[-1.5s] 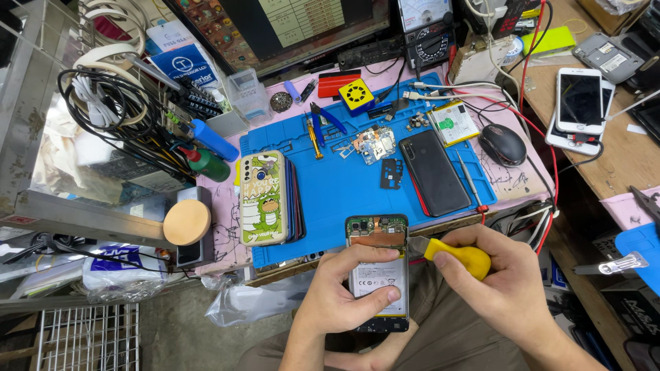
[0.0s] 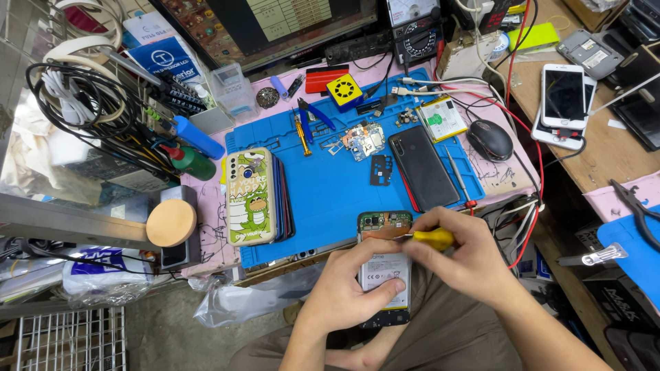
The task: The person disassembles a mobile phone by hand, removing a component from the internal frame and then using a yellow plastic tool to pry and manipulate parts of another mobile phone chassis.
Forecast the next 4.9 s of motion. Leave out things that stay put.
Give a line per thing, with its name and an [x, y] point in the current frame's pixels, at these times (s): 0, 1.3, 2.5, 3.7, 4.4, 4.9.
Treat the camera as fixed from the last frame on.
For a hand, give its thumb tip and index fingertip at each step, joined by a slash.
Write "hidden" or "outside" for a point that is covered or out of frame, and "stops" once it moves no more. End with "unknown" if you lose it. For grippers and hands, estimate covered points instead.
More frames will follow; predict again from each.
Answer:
opened phone chassis with white battery: [385, 271] [357, 230] [356, 225] [355, 224] stops
yellow-handled pry tool: [431, 238] [397, 214] [386, 215] [386, 223] [381, 221] [385, 228]
phone motherboard with copper foil: [385, 227] [357, 199] [357, 194] [354, 192] [351, 190] [347, 191]
left hand: [399, 286]/[398, 252] [366, 241]/[369, 217] [367, 236]/[367, 201] [365, 232]/[363, 207] [366, 230]/[360, 206] [362, 235]/[354, 206]
right hand: [411, 249]/[417, 236] [392, 219]/[387, 205] [382, 221]/[382, 201] [376, 226]/[384, 215] [370, 220]/[376, 213] [378, 235]/[387, 220]

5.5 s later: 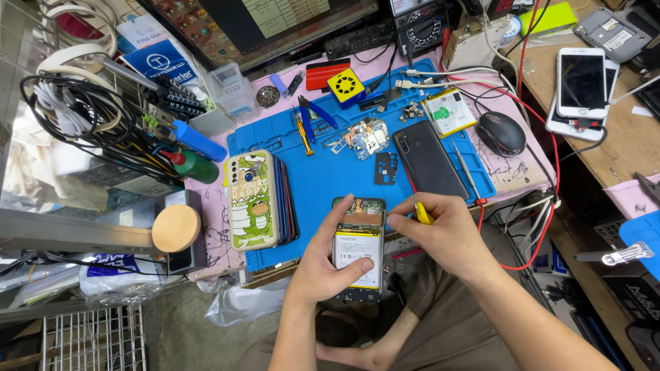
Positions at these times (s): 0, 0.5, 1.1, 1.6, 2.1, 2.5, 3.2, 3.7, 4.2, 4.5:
opened phone chassis with white battery: [359, 249] [363, 256] [364, 258] [362, 261] [362, 258] [370, 256] [363, 253] [365, 258] [369, 260] [361, 263]
yellow-handled pry tool: [422, 212] [419, 211] [417, 211] [417, 201] [410, 211] [410, 211] [415, 211] [414, 210] [408, 210] [417, 208]
phone motherboard with copper foil: [361, 214] [369, 223] [369, 224] [362, 223] [364, 222] [374, 222] [368, 219] [366, 223] [372, 224] [361, 223]
left hand: [371, 265]/[350, 199] [374, 272]/[356, 204] [375, 273]/[354, 205] [375, 275]/[344, 204] [374, 274]/[345, 202] [381, 272]/[358, 203] [374, 267]/[346, 201] [376, 272]/[344, 202] [382, 276]/[349, 204] [375, 273]/[335, 202]
right hand: [392, 221]/[391, 219] [393, 222]/[395, 224] [395, 225]/[397, 223] [404, 215]/[407, 215] [390, 225]/[392, 223] [398, 226]/[398, 220] [390, 221]/[391, 220] [392, 226]/[397, 224] [397, 228]/[400, 223] [394, 220]/[397, 214]

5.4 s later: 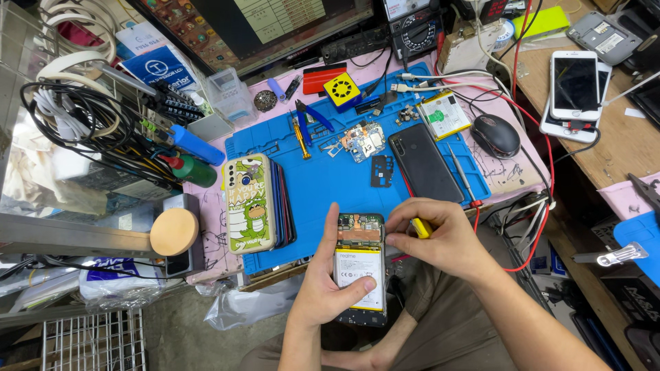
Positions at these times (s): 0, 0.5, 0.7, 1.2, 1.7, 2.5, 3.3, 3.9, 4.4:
opened phone chassis with white battery: [360, 268] [362, 270] [363, 270] [362, 270] [364, 270] [397, 240] [416, 229] [399, 230] [369, 215]
yellow-handled pry tool: [421, 228] [419, 227] [420, 226] [423, 228] [433, 207] [427, 210] [450, 188] [444, 191] [458, 205]
phone motherboard with copper foil: [360, 229] [365, 234] [366, 235] [367, 238] [367, 227] hidden hidden hidden [385, 187]
small SIM card tray: hidden hidden hidden hidden hidden hidden [338, 192] [306, 186] [306, 186]
left hand: [372, 282]/[333, 209] [371, 287]/[340, 211] [372, 287]/[340, 212] [369, 283]/[331, 213] [361, 273]/[348, 210] [364, 220]/[370, 215] [326, 192]/[328, 194] [371, 243]/[404, 211] [381, 247]/[339, 200]
right hand: [391, 242]/[389, 230] [390, 243]/[396, 235] [390, 241]/[396, 235] [397, 242]/[403, 237] [409, 208]/[402, 209] [400, 220]/[403, 215] [424, 188]/[427, 193] [441, 191]/[427, 190] [428, 206]/[419, 179]

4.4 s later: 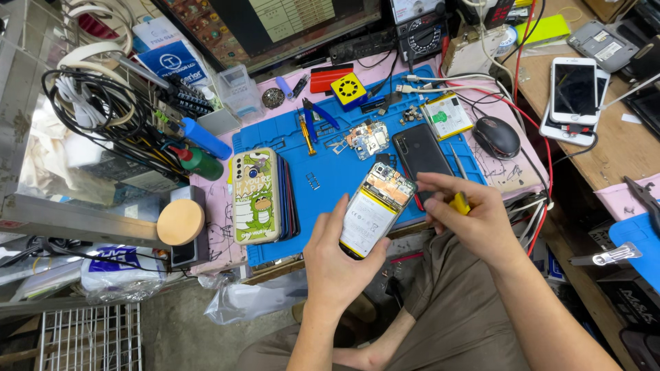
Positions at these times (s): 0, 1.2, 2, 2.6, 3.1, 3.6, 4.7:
opened phone chassis with white battery: [373, 211] [367, 230] [366, 235] [373, 235] [380, 246] [342, 211] [328, 196]
yellow-handled pry tool: [460, 204] [425, 210] [413, 225] [413, 218] [424, 210] [434, 204] [403, 223]
phone motherboard with copper foil: [390, 184] [359, 196] [362, 201] [363, 199] [370, 199] [420, 158] [370, 203]
left hand: [384, 243]/[345, 196] [362, 222]/[350, 192] [362, 230]/[348, 194] [370, 228]/[354, 194] [378, 230]/[359, 198] [339, 202]/[321, 175] [373, 215]/[364, 188]
right hand: [430, 205]/[422, 178] [413, 226]/[402, 193] [405, 231]/[395, 213] [403, 234]/[389, 205] [397, 221]/[387, 187] [436, 186]/[418, 191] [397, 225]/[396, 191]

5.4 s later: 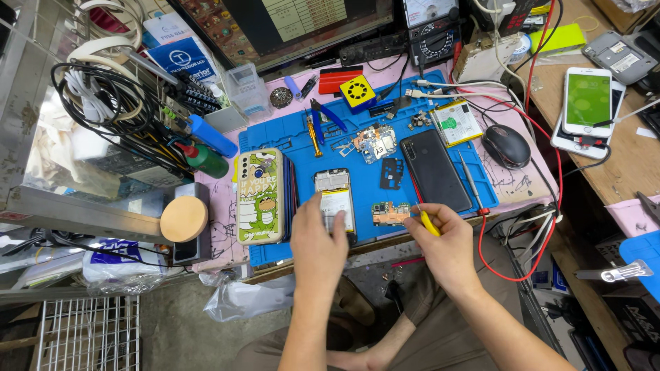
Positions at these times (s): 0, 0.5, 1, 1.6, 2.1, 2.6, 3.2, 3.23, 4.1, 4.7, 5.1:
opened phone chassis with white battery: [334, 204] [334, 195] [446, 129] [446, 137] stops
yellow-handled pry tool: [428, 224] [429, 233] [416, 271] [422, 253] [430, 257] [427, 233] [498, 177] [502, 174] [486, 169] [492, 171] [492, 171]
phone motherboard with copper foil: [391, 213] [392, 220] [389, 230] [385, 242] [392, 247] [389, 222] [356, 203] stops
small SIM card tray: [318, 182] [318, 182] [318, 182] [332, 161] [343, 145] [346, 150] stops
left hand: [345, 217]/[317, 194] [356, 209]/[309, 179] [472, 143]/[431, 109] [319, 184]/[315, 177] [372, 164]/[367, 150] [386, 251]/[379, 209] [354, 216]/[336, 182] [355, 216]/[337, 183] [356, 215]/[349, 190] [354, 217]/[347, 193] [354, 215]/[347, 186]
right hand: [409, 222]/[413, 212] [410, 231]/[414, 220] [399, 272]/[397, 260] [404, 248]/[404, 238] [412, 254]/[413, 242] [409, 230]/[411, 218] [482, 177]/[493, 161] [484, 175]/[497, 158] [481, 174]/[485, 164] [368, 203]/[367, 189] [370, 204]/[368, 192]

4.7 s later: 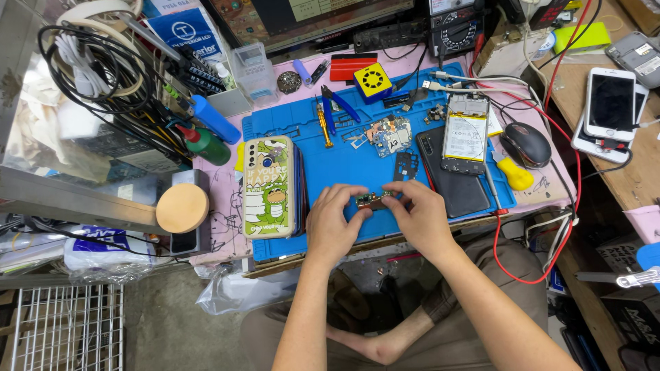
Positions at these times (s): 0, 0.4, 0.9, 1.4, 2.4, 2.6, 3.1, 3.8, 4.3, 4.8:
phone motherboard with copper foil: [374, 200] [377, 201] [379, 200] [376, 194] [371, 200] [374, 201] [382, 202] [348, 189] stops
left hand: [371, 213]/[364, 188] [370, 211]/[364, 181] [367, 202]/[367, 192] [360, 197]/[358, 178] [361, 192]/[366, 190] [363, 193]/[368, 192] [384, 212]/[382, 183] [349, 195]/[351, 175] [350, 194]/[350, 174] [357, 193]/[353, 171]
right hand: [385, 199]/[385, 184] [386, 200]/[385, 187] [387, 198]/[386, 185] [398, 192]/[393, 173] [383, 221]/[389, 191] [389, 216]/[389, 181] [392, 198]/[396, 191] [403, 142]/[401, 136] [366, 139]/[366, 138] [398, 188]/[399, 181]

